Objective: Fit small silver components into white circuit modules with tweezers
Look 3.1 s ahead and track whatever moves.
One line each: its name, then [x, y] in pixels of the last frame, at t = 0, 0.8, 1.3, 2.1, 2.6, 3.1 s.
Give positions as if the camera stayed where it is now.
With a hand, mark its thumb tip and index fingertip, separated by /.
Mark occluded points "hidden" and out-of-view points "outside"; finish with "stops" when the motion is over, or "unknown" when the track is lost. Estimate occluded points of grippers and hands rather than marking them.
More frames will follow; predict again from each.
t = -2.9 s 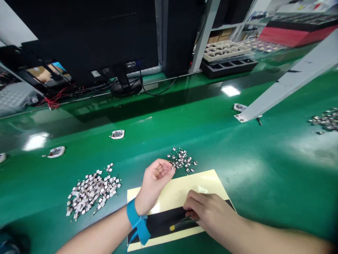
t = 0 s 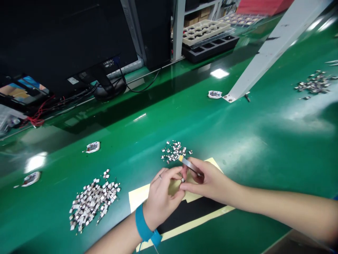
tweezers with yellow end: [191, 166] [198, 141] [204, 222] [187, 220] [185, 216] [195, 176]
left hand: [180, 184]/[181, 169] [170, 191]/[174, 186] [98, 177]/[100, 173] [130, 169]/[132, 169] [175, 177]/[175, 177] [174, 179]/[171, 173]
right hand: [181, 185]/[185, 178] [191, 147]/[190, 146] [203, 213]/[199, 220] [189, 207]/[184, 198] [192, 198]/[192, 202] [187, 189]/[188, 191]

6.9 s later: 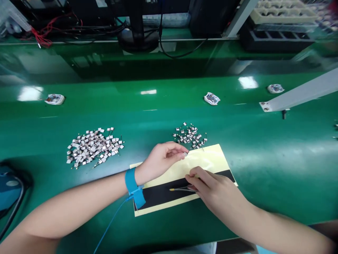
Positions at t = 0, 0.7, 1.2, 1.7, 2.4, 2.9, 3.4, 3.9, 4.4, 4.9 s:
tweezers with yellow end: [183, 189] [216, 155] [208, 154] [208, 153] [211, 149] [208, 150] [205, 151] [203, 150] [206, 146] [209, 153]
small silver component: [186, 154] [189, 162] [189, 163] [191, 167] [189, 164] [188, 162] [189, 163] [188, 161] [189, 162] hidden
left hand: [186, 157]/[190, 155] [188, 165]/[189, 162] [189, 166]/[189, 163] [189, 170]/[193, 168] [188, 167]/[189, 165] [188, 165]/[188, 162] [187, 167]/[189, 164] [186, 164]/[187, 163] [188, 165]/[186, 165] [124, 135]/[129, 130]
right hand: [197, 179]/[190, 180] [195, 164]/[197, 166] [190, 164]/[192, 168] [191, 168]/[198, 172] [190, 167]/[191, 166] [190, 163]/[192, 167] [191, 165]/[193, 170] [190, 163]/[193, 167] [192, 161]/[198, 165] [202, 154]/[202, 153]

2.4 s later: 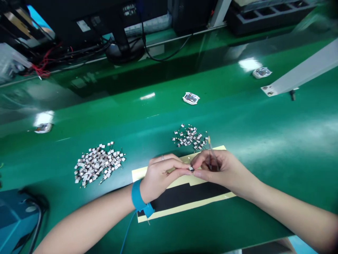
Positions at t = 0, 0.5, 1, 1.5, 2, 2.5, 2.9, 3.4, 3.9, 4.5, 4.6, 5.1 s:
tweezers with yellow end: [211, 150] [208, 151] [205, 153] [202, 153] [204, 148] [210, 154] [201, 185] [202, 194] [195, 197] [187, 199] [186, 199] [217, 160]
left hand: [190, 173]/[190, 171] [189, 170]/[189, 167] [189, 172]/[190, 169] [188, 169]/[188, 168] [190, 170]/[188, 170] [121, 149]/[126, 144] [124, 159]/[124, 160] [125, 161]/[126, 162] [133, 164]/[133, 160] [135, 160]/[137, 159] [136, 163]/[136, 163] [195, 180]/[190, 177]
right hand: [192, 172]/[194, 171] [191, 168]/[194, 172] [191, 171]/[196, 174] [190, 168]/[195, 172] [191, 166]/[199, 169] [203, 156]/[203, 155] [199, 174]/[197, 179] [198, 180]/[197, 186] [198, 186]/[192, 184] [195, 184]/[194, 188] [197, 183]/[194, 189] [197, 177]/[194, 160]

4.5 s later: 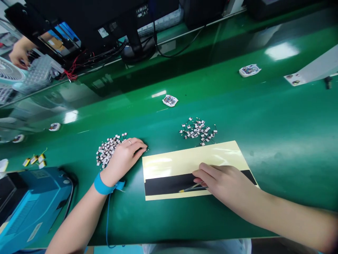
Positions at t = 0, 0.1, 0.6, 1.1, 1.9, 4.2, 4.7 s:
tweezers with yellow end: [193, 188] [192, 188] [223, 149] [220, 143] [206, 152] hidden [235, 154]
white circuit module: [170, 101] [170, 101] [170, 101] [170, 101] [170, 101] [173, 153] [177, 154]
left hand: [145, 149]/[147, 149] [146, 151]/[146, 151] [199, 167]/[195, 165] [198, 167]/[198, 164] [193, 163]/[188, 166] [182, 161]/[180, 140] [183, 166]/[184, 146]
right hand: [201, 174]/[200, 179] [203, 174]/[200, 179] [202, 164]/[200, 149] [198, 157]/[199, 140] [195, 165]/[197, 167] unknown

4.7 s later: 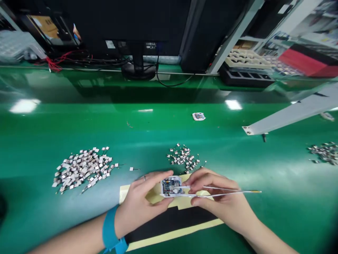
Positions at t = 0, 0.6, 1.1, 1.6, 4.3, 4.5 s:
tweezers with yellow end: [222, 192] [223, 200] [220, 198] [223, 202] hidden hidden
white circuit module: [172, 186] [172, 190] [172, 189] [174, 194] [100, 115] [98, 122]
left hand: [169, 196]/[174, 174] [171, 202]/[168, 204] [172, 204]/[168, 208] [175, 210]/[174, 206] [118, 112]/[118, 106] [156, 115]/[154, 101]
right hand: [191, 203]/[193, 193] [189, 209]/[192, 203] [189, 208]/[194, 199] [190, 209]/[196, 205] unknown

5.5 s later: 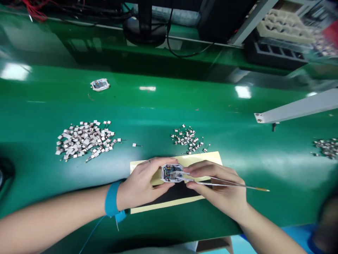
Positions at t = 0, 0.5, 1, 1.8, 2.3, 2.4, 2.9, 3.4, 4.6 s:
tweezers with yellow end: [224, 183] [228, 193] [221, 180] [218, 182] [221, 189] [221, 190] [224, 196] [224, 198] [287, 179]
left hand: [173, 182]/[177, 160] [175, 187]/[169, 188] [174, 182]/[171, 186] [176, 184]/[173, 181] [178, 191]/[173, 180] [178, 193]/[172, 180] [177, 193]/[171, 183] [178, 195]/[172, 183] unknown
right hand: [190, 186]/[192, 179] [188, 193]/[190, 185] [188, 187]/[192, 180] [191, 184]/[198, 180] unknown

